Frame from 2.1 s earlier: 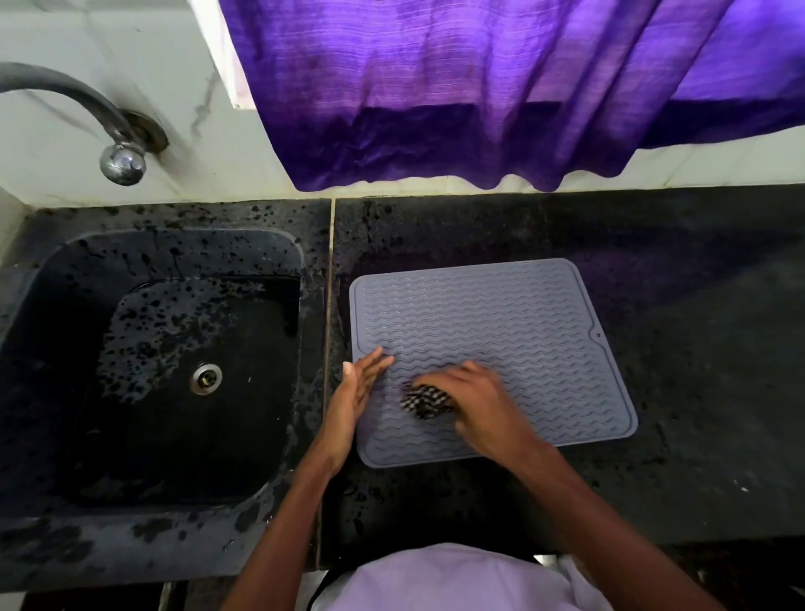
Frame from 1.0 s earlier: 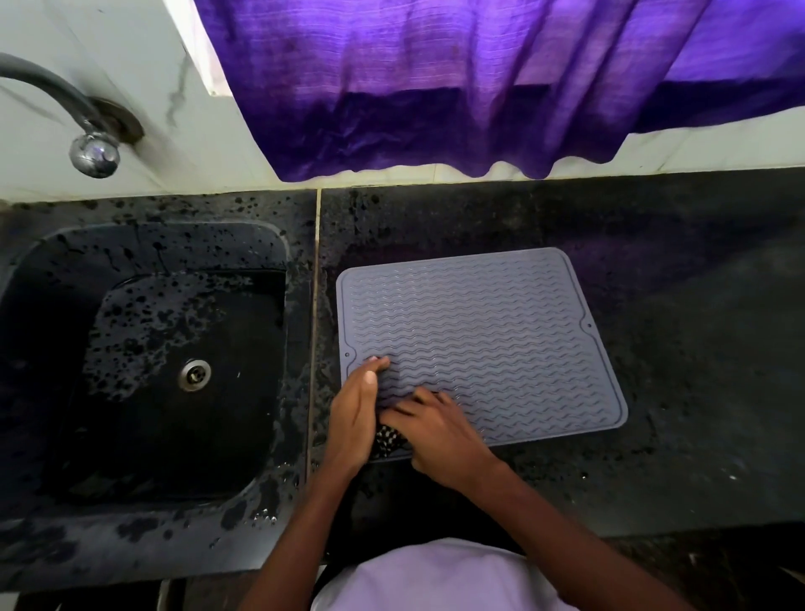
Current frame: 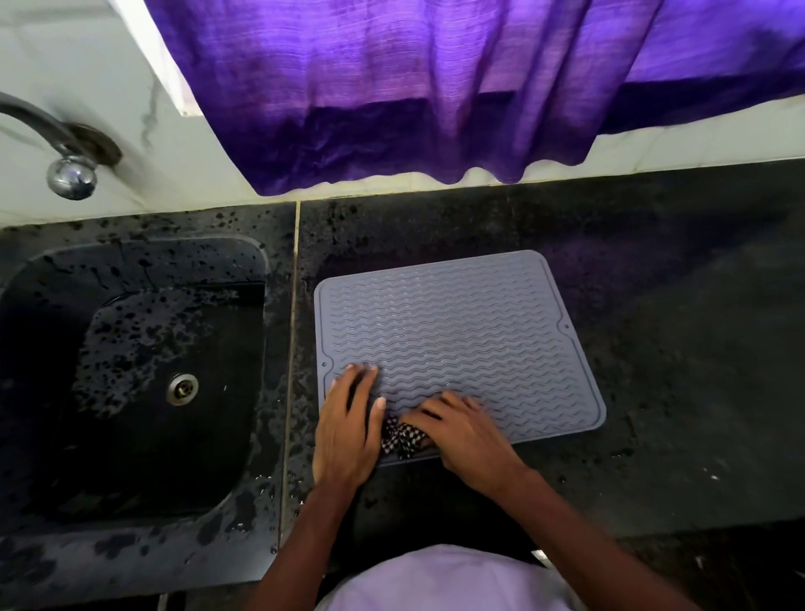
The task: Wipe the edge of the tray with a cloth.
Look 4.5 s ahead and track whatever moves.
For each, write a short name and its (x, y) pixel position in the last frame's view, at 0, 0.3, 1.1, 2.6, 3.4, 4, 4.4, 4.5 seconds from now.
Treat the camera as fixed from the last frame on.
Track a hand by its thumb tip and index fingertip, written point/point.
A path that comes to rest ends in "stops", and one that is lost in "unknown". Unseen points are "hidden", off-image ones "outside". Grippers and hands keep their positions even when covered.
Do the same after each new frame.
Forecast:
black and white checkered cloth: (402, 436) (483, 420) (491, 398) (569, 390) (455, 421) (535, 403) (452, 429) (421, 441)
left hand: (376, 397)/(371, 369) (381, 396)/(369, 364) (389, 399)/(371, 367) (390, 397)/(370, 366) (390, 396)/(371, 364) (374, 389)/(364, 361) (366, 385)/(369, 362) (366, 384)/(370, 361)
right hand: (444, 437)/(402, 420) (523, 433)/(475, 399) (519, 407)/(490, 376) (587, 390)/(559, 368) (456, 424)/(441, 402) (548, 421)/(521, 395) (480, 443)/(441, 417) (446, 451)/(410, 427)

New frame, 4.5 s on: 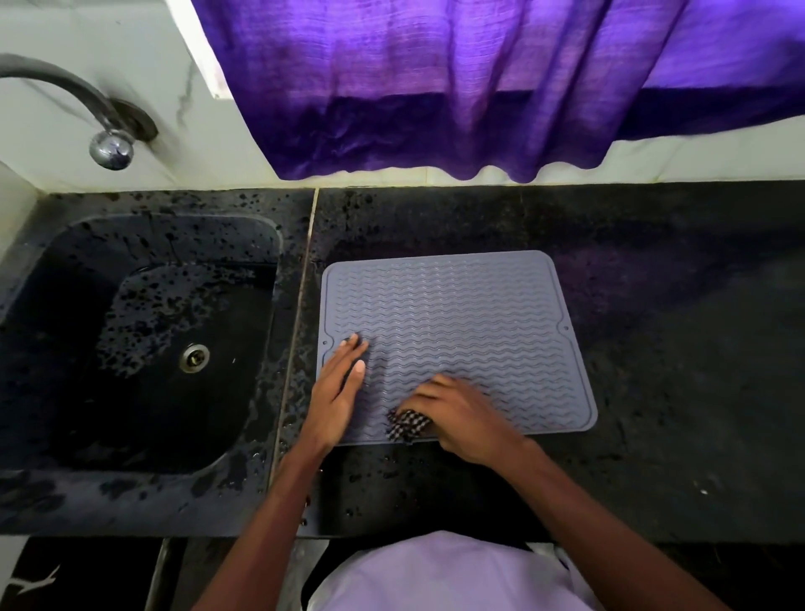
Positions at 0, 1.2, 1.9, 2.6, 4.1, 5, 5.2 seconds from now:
black and white checkered cloth: (409, 425) (313, 430) (324, 444) (436, 396) (523, 346) (501, 333) (432, 342)
left hand: (361, 364)/(368, 344) (318, 324)/(356, 331) (327, 324)/(360, 330) (379, 392)/(378, 354) (378, 377)/(369, 340) (383, 370)/(367, 331) (384, 370)/(364, 332)
right hand: (433, 437)/(399, 409) (345, 434)/(311, 406) (355, 459)/(316, 425) (461, 424)/(437, 380) (537, 362)/(522, 330) (514, 348)/(496, 319) (444, 355)/(429, 334)

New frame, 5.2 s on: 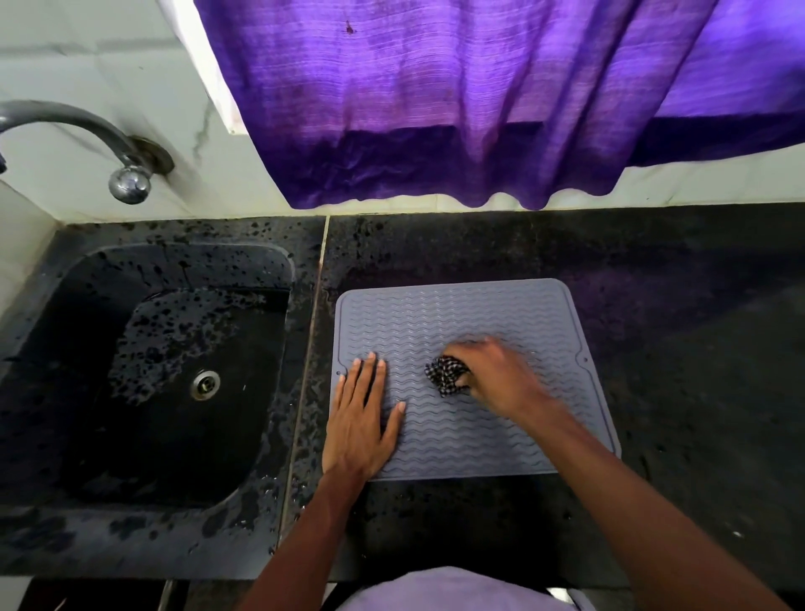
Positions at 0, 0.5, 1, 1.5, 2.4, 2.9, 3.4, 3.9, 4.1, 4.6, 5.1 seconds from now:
black and white checkered cloth: (447, 373) (550, 367) (477, 368) (482, 352) (535, 347) (398, 338) (457, 343) (525, 323) (428, 322) (537, 326) (402, 290)
left hand: (398, 402)/(377, 362) (401, 402)/(378, 362) (401, 402)/(377, 359) (398, 399)/(371, 358) (384, 392)/(362, 360) (385, 390)/(353, 354) (387, 393)/(361, 357) stops
right hand: (459, 386)/(444, 365) (569, 378)/(548, 359) (503, 383)/(471, 352) (502, 371)/(478, 349) (553, 360)/(530, 338) (416, 347)/(398, 336) (473, 344)/(458, 337) (537, 333)/(522, 314) (448, 331)/(429, 319) (558, 336)/(535, 314) (416, 297)/(409, 280)

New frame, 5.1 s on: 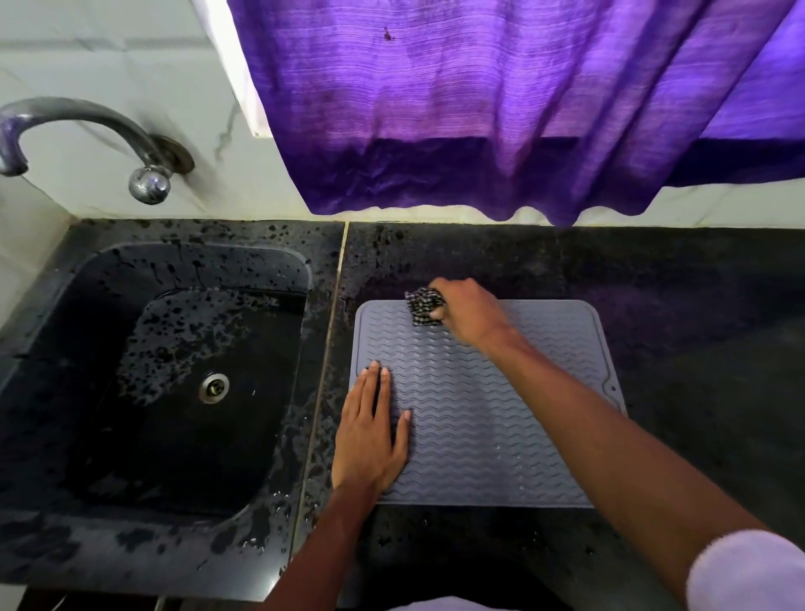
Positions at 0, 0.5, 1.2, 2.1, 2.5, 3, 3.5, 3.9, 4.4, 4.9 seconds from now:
black and white checkered cloth: (424, 305) (433, 302) (576, 298) (600, 384) (589, 368) (480, 351) (410, 328) (453, 325) (425, 318) (470, 322)
right hand: (438, 312)/(432, 295) (456, 299)/(438, 293) (595, 303)/(581, 290) (598, 389)/(603, 379) (600, 388)/(605, 376) (495, 370)/(474, 341) (437, 329)/(409, 308) (468, 330)/(450, 311) (441, 323)/(431, 308) (488, 328)/(477, 308)

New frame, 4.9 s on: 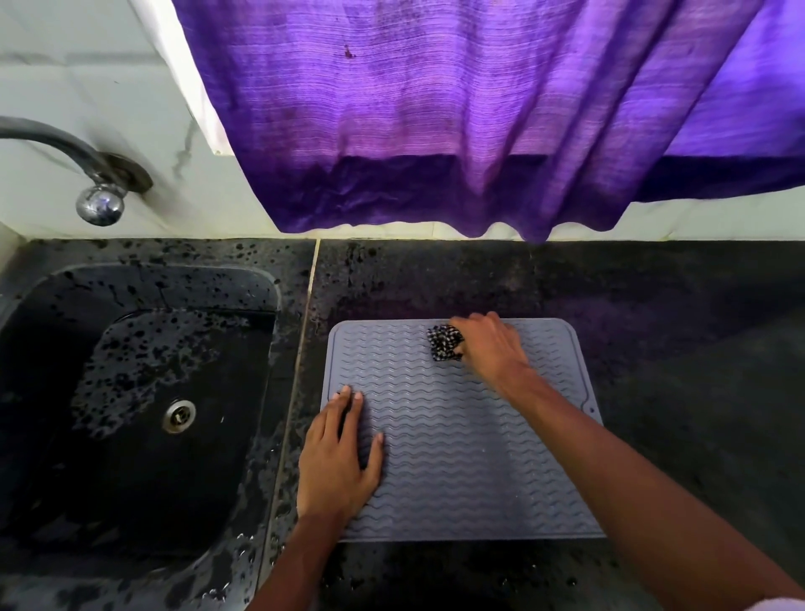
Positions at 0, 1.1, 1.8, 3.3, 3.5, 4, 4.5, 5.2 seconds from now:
black and white checkered cloth: (444, 341) (328, 343) (330, 404) (518, 329) (558, 328) (578, 348) (512, 352) (460, 332)
left hand: (378, 434)/(353, 396) (339, 419)/(316, 394) (287, 387)/(289, 365) (372, 419)/(356, 381) stops
right hand: (462, 347)/(451, 327) (349, 348)/(339, 330) (338, 422)/(340, 404) (532, 336)/(522, 328) (569, 339)/(560, 328) (576, 347)/(582, 342) (517, 365)/(508, 339) (481, 339)/(461, 323)

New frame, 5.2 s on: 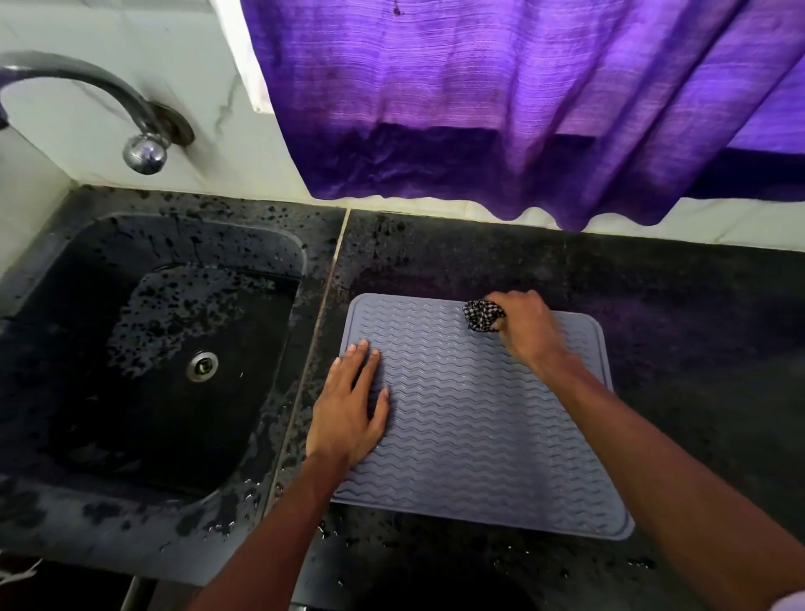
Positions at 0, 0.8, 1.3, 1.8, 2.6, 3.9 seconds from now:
black and white checkered cloth: (482, 315) (411, 307) (367, 305) (390, 308) (471, 312) (558, 339)
right hand: (502, 324)/(484, 305) (438, 314)/(411, 300) (390, 308)/(370, 287) (410, 313)/(389, 294) (492, 321)/(467, 309) (583, 350)/(558, 331)

